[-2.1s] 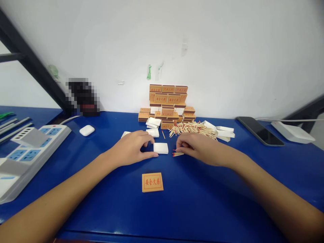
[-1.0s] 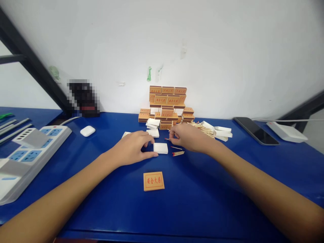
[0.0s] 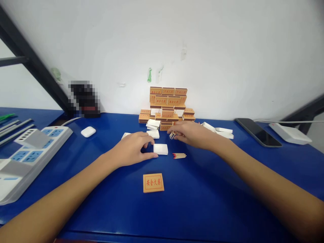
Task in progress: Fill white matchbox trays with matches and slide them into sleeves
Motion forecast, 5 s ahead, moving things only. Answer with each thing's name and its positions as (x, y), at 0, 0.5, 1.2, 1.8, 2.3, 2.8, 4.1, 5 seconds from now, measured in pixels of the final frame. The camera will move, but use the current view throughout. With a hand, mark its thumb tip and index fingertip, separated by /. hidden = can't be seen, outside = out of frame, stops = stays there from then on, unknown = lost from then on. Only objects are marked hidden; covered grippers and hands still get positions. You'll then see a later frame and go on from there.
right hand: (175, 136)/(169, 135) (174, 140)/(175, 140) (175, 136)/(177, 136) (180, 140)/(177, 139) (181, 140)/(183, 143) (183, 149)/(185, 150) (183, 147)/(186, 151) (183, 149)/(185, 154)

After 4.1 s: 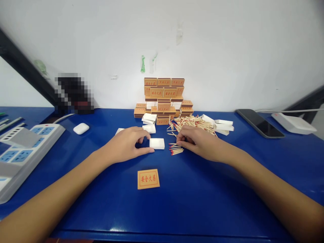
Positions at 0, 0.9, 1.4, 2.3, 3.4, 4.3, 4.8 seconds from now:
right hand: (177, 142)/(181, 145) (177, 144)/(180, 149) (175, 152)/(178, 153) (180, 135)/(182, 140) (174, 129)/(167, 130) (175, 141)/(180, 143) (178, 143)/(183, 146)

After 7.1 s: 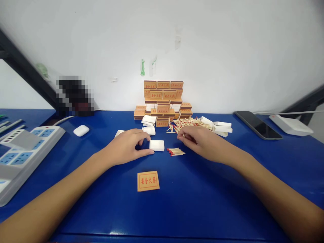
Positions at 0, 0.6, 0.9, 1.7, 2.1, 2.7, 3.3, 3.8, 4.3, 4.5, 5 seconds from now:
right hand: (182, 138)/(185, 143) (181, 132)/(186, 136) (185, 133)/(190, 137) (179, 147)/(185, 152) (179, 147)/(183, 151) (188, 131)/(196, 136) (192, 139)/(196, 143) (191, 147)/(195, 149) (182, 149)/(185, 153) (183, 144)/(186, 148) (186, 145)/(192, 149)

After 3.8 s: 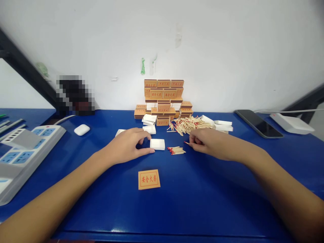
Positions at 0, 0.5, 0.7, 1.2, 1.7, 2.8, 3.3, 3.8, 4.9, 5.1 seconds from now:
right hand: (191, 145)/(195, 148) (183, 147)/(186, 151) (184, 142)/(187, 146) (187, 144)/(193, 148) (186, 132)/(185, 136) (179, 152)/(182, 155) (170, 132)/(171, 132) (171, 135)/(172, 136) (177, 146)/(178, 146) (180, 148)/(182, 149)

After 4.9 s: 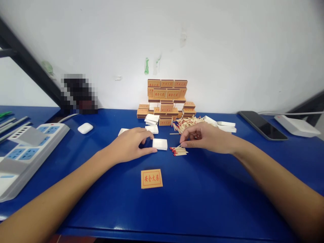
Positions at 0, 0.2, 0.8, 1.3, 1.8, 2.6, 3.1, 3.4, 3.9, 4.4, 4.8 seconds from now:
small bunch of red-tipped matches: (179, 151) (179, 151) (179, 151) (179, 151) (179, 151) (179, 151) (179, 151) (179, 153) (180, 148) (171, 147) (165, 149)
right hand: (181, 146)/(182, 146) (184, 148)/(186, 149) (175, 134)/(176, 134) (178, 133)/(179, 135) (180, 135)/(180, 140) (178, 144)/(182, 147) (181, 158)/(178, 148) (181, 152)/(186, 154) (178, 149)/(186, 153) (171, 147)/(174, 148) (165, 148)/(168, 149)

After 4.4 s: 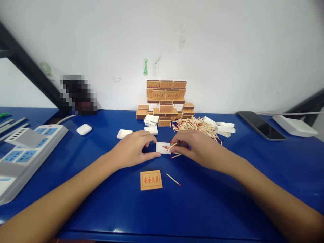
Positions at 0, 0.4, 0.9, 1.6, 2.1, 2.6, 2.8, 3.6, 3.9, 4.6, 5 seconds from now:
small bunch of red-tipped matches: (171, 148) (164, 150) stops
left hand: (160, 155)/(155, 146) (160, 157)/(155, 148) (159, 156)/(155, 148) (158, 156)/(147, 151) (158, 157)/(153, 147) stops
right hand: (170, 148)/(173, 149) (164, 149)/(168, 150) (164, 149)/(165, 151) (157, 147)/(158, 150) (166, 146)/(167, 149) (166, 146)/(166, 147) (170, 149)/(169, 148) (168, 147)/(157, 147) (168, 148)/(162, 148) (168, 148)/(165, 150) (170, 147)/(161, 150)

